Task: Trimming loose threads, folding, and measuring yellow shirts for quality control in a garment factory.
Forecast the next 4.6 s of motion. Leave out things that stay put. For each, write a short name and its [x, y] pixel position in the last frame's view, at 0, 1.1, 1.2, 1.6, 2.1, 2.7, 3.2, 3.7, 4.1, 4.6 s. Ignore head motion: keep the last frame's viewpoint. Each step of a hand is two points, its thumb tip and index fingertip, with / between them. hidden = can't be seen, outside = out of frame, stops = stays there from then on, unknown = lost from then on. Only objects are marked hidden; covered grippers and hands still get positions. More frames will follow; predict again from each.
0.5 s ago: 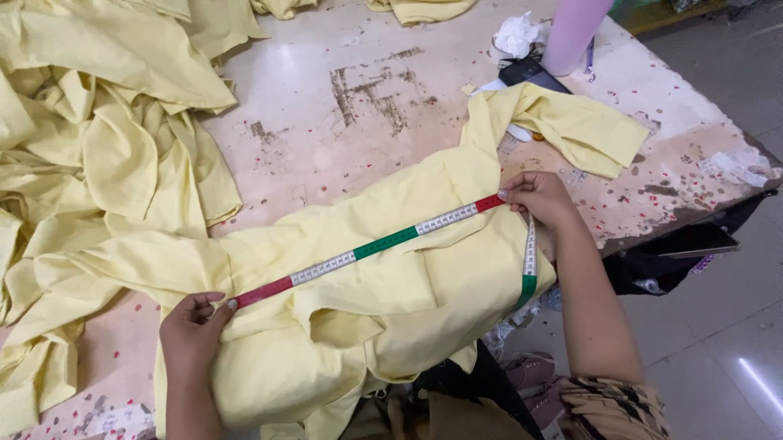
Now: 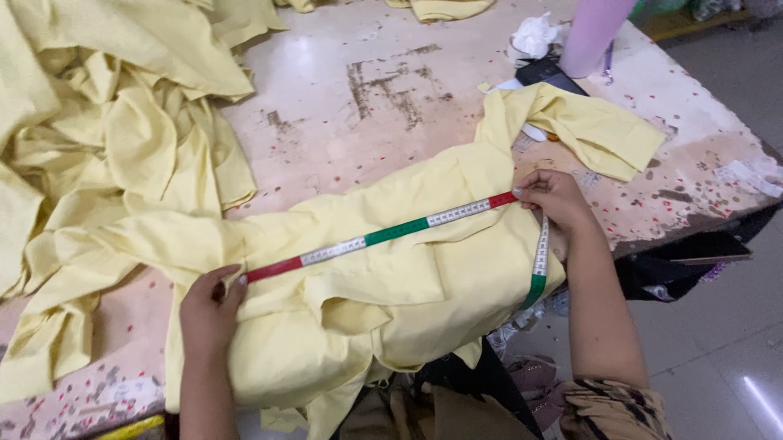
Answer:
yellow long-sleeved shirt: [367, 275] [272, 305] [265, 308] [274, 307] [263, 321] [273, 312] [282, 301] stops
multicolored measuring tape: [398, 231] [550, 302] [557, 300] [584, 289] [622, 273] [683, 162] hidden hidden hidden hidden
right hand: [515, 198]/[519, 192] [607, 219]/[597, 203] [567, 225]/[569, 215] [562, 131]/[578, 136] [589, 195]/[593, 164] [630, 166]/[638, 163] [605, 159]/[598, 173] [608, 192]/[614, 194] [580, 173]/[597, 195] [558, 171]/[576, 168]

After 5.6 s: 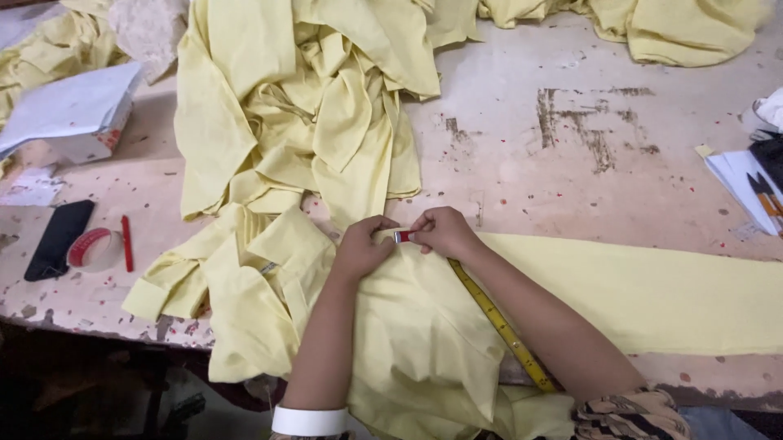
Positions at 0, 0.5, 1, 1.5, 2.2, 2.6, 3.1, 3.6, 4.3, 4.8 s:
multicolored measuring tape: [483, 303] [528, 326] [642, 268] [638, 275] [643, 278] [638, 277] [628, 277] [633, 277] [638, 269] [627, 269]
left hand: [388, 235]/[397, 224] [398, 241]/[395, 231] [394, 238]/[390, 235] [393, 241]/[391, 237] [395, 244]/[396, 239] [392, 243]/[391, 237] [395, 243]/[384, 237] [398, 248]/[393, 240] [401, 236]/[396, 235] [413, 219]/[420, 210]
right hand: [416, 239]/[413, 231] [477, 260]/[471, 246] outside outside outside outside outside outside outside outside

